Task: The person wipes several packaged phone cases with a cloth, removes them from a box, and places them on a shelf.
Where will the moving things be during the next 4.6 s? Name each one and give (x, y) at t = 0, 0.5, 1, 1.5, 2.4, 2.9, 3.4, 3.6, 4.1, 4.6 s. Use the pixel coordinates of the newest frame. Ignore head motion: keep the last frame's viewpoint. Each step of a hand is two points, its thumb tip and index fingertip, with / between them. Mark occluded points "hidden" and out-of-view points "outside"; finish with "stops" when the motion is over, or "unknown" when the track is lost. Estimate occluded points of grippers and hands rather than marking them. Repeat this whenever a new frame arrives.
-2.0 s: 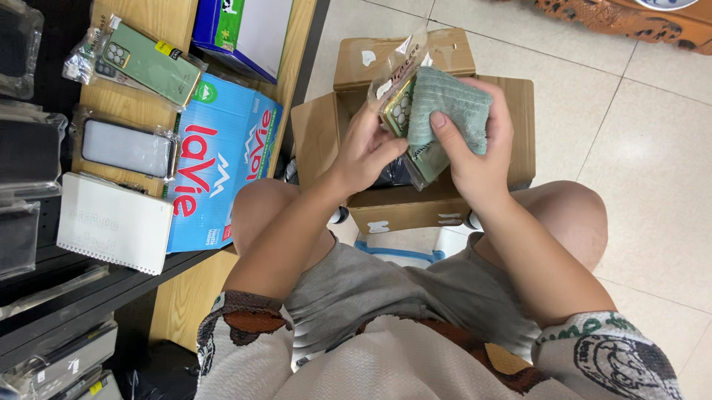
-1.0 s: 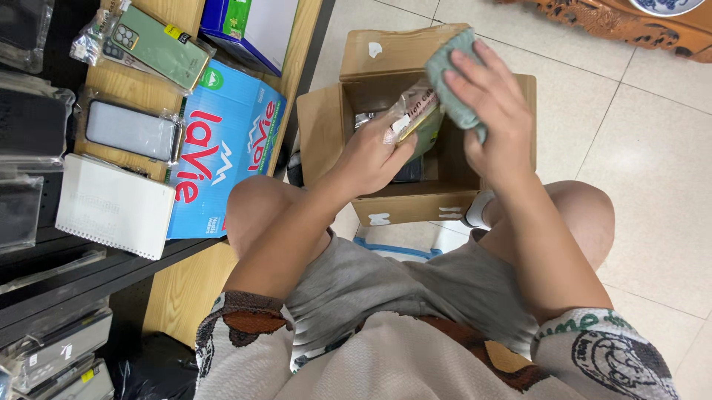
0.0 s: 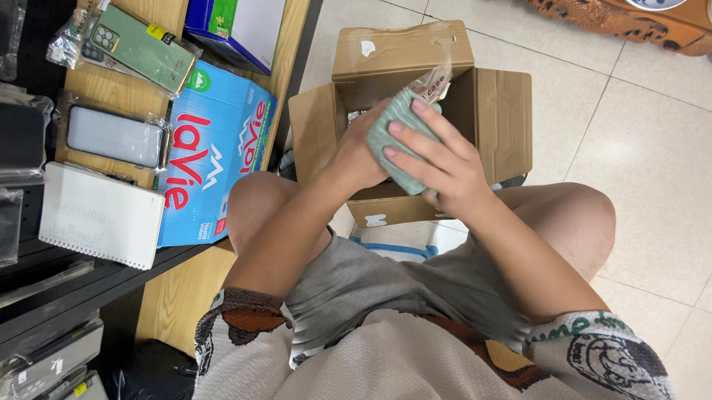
green phone case in clear plastic bag: (421, 98) (412, 108) (409, 133) (399, 149) (404, 142) (405, 146) (401, 155) (402, 161) (410, 166) (413, 172)
gray-green folded cloth: (403, 142) (444, 122) (528, 83) (465, 145) (453, 154) (451, 157) (441, 167) (443, 170) (449, 168) (454, 167)
left hand: (413, 140)/(416, 116) (418, 128)/(429, 89) (406, 123)/(401, 85) (428, 125)/(410, 98) (431, 129)/(400, 82) (425, 121)/(401, 86) (420, 139)/(410, 91) (423, 149)/(415, 93) (433, 158)/(430, 102) (431, 141)/(428, 97)
right hand: (416, 196)/(382, 149) (454, 162)/(442, 122) (526, 98)/(525, 67) (448, 108)/(441, 113) (431, 129)/(437, 128) (443, 122)/(442, 132) (428, 139)/(425, 136) (429, 146)/(424, 130) (435, 153)/(429, 142) (465, 147)/(430, 132)

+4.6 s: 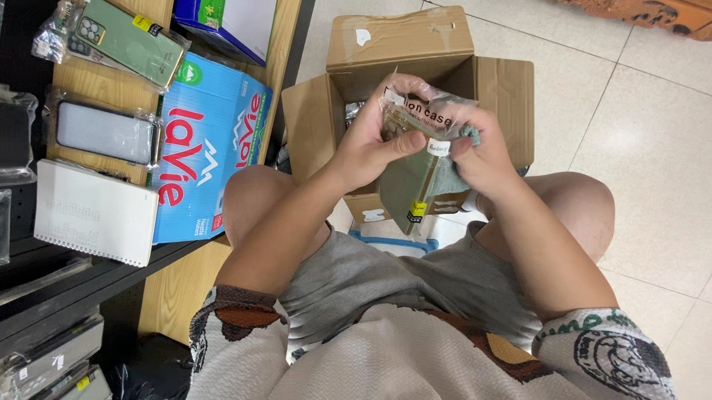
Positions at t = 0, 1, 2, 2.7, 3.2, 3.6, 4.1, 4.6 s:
green phone case in clear plastic bag: (412, 167) (388, 110) (377, 103) (324, 81) (389, 131) (332, 90) (388, 135) (338, 96)
gray-green folded cloth: (454, 161) (492, 77) (460, 131) (396, 204) (461, 88) (403, 202) (471, 86) (417, 204)
left hand: (430, 134)/(427, 88) (387, 83)/(374, 59) (377, 51)/(371, 38) (288, 22)/(276, 4) (405, 84)/(405, 61) (305, 29)/(297, 20) (403, 91)/(400, 66) (320, 34)/(311, 28)
right hand: (465, 141)/(430, 124) (487, 82)/(508, 58) (462, 150)/(478, 127) (405, 215)/(382, 206) (457, 102)/(479, 95) (414, 202)/(399, 206) (466, 102)/(493, 97) (423, 219)/(406, 207)

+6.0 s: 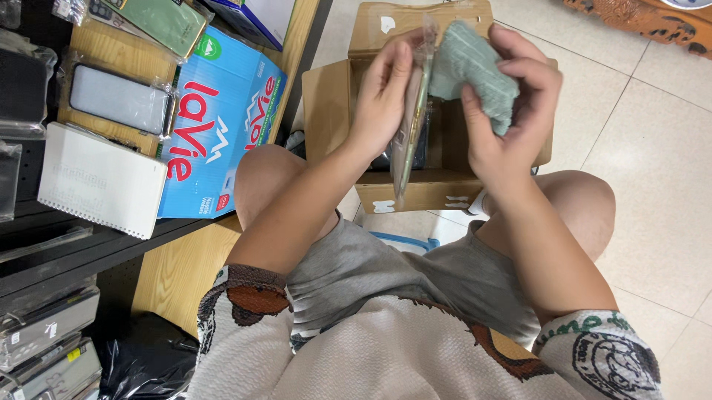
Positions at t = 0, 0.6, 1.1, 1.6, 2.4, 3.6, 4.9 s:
green phone case in clear plastic bag: (412, 120) (384, 128) (368, 95) (381, 98) (405, 123) (352, 77) (382, 115)
gray-green folded cloth: (473, 76) (400, 114) (462, 158) (406, 124) (440, 91) (396, 193) (428, 140)
left hand: (405, 47)/(432, 33) (368, 48)/(395, 48) (336, 7)/(354, 19) (372, 28)/(380, 31) (411, 48)/(408, 50) (320, 0)/(327, 13) (380, 47)/(390, 24)
right hand: (473, 84)/(504, 68) (398, 141)/(395, 117) (467, 167)/(455, 143) (429, 149)/(399, 137) (437, 118)/(431, 102) (433, 206)/(379, 203) (431, 140)/(420, 116)

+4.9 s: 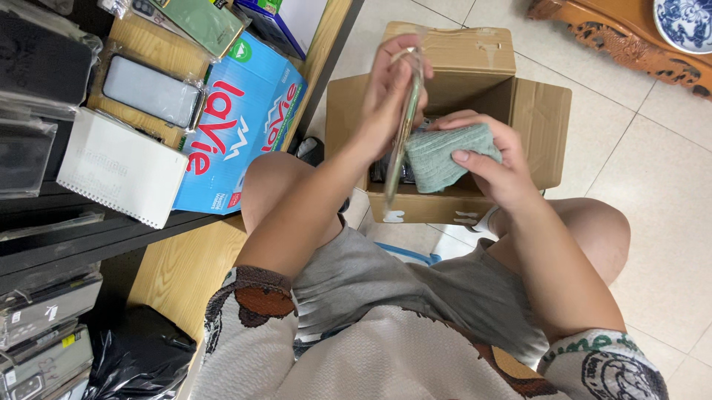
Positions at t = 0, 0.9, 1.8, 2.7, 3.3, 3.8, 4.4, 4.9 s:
green phone case in clear plastic bag: (405, 128) (439, 107) (436, 106) (440, 103) (432, 106) (440, 101) (449, 120) (447, 121)
gray-green folded cloth: (449, 154) (476, 147) (470, 150) (463, 146) (458, 151) (452, 151) (506, 99) (490, 107)
left hand: (410, 64)/(421, 44) (438, 69)/(437, 90) (430, 64)/(433, 84) (441, 66)/(437, 90) (429, 64)/(434, 87) (444, 96)/(448, 83) (455, 120)/(462, 78) (454, 116)/(465, 66)
right hand: (453, 155)/(443, 131) (469, 141)/(466, 120) (471, 151)/(460, 127) (466, 146)/(453, 125) (462, 151)/(444, 129) (457, 146)/(442, 131) (504, 97)/(530, 77) (484, 99)/(518, 85)

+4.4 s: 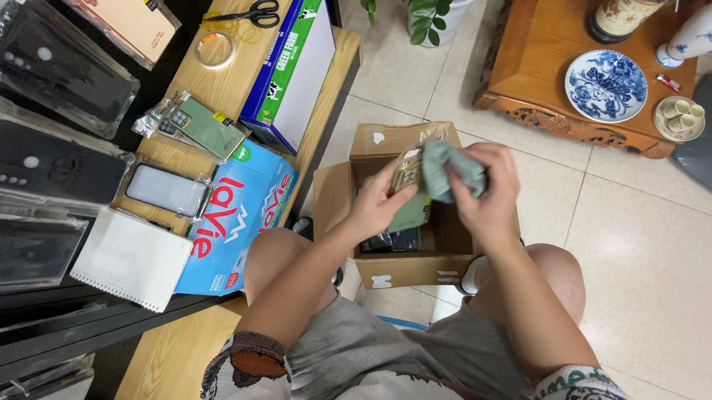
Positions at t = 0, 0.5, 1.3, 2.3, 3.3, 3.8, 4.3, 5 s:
green phone case in clear plastic bag: (412, 191) (410, 192) (404, 157) (429, 170) (422, 135) (434, 159) (449, 156) (449, 156)
gray-green folded cloth: (451, 171) (437, 178) (441, 186) (469, 164) (464, 168) (481, 156) (427, 196) (426, 193)
left hand: (416, 190)/(416, 159) (416, 187)/(416, 150) (402, 164)/(397, 144) (403, 191)/(428, 166) (395, 146)/(407, 133) (400, 165)/(422, 162) (406, 161)/(436, 163) (394, 158)/(415, 177)
right hand: (449, 170)/(463, 154) (432, 173)/(454, 160) (446, 174)/(448, 162) (455, 160)/(484, 154) (454, 161)/(485, 151) (472, 151)/(497, 146) (418, 199)/(433, 192) (418, 195)/(432, 189)

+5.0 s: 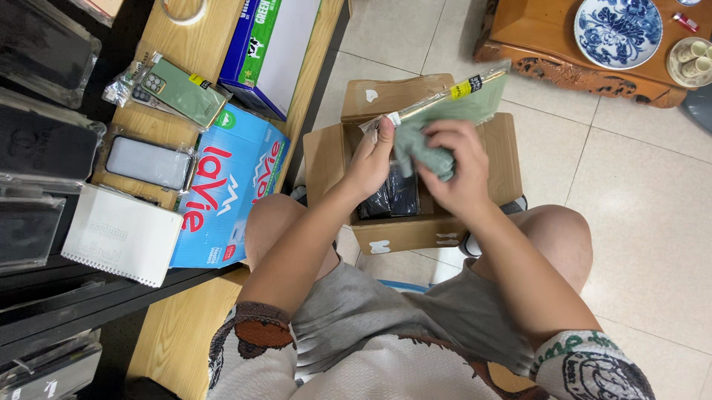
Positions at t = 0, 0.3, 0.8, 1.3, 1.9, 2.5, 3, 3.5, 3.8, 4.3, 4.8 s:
green phone case in clear plastic bag: (447, 109) (437, 118) (424, 100) (420, 101) (414, 92) (440, 97) (411, 157) (421, 120) (421, 144) (416, 142) (419, 120)
gray-green folded cloth: (423, 151) (525, 87) (407, 158) (477, 117) (526, 87) (482, 117) (453, 159) (413, 158) (481, 105) (432, 146) (429, 158)
left hand: (387, 114)/(410, 135) (374, 119)/(413, 120) (371, 105)/(383, 100) (357, 109)/(383, 101) (336, 101)/(355, 98) (378, 127)/(410, 106) (412, 166)/(418, 142) (414, 154)/(419, 147) (411, 152)/(421, 130) (414, 157)/(416, 145) (411, 147)/(410, 140)
right hand: (414, 153)/(428, 146) (518, 81)/(549, 80) (399, 161)/(416, 153) (466, 109)/(499, 106) (524, 81)/(550, 76) (489, 105)/(493, 92) (442, 161)/(447, 130) (401, 158)/(417, 144) (470, 99)/(498, 91) (419, 139)/(442, 126) (413, 153)/(441, 142)

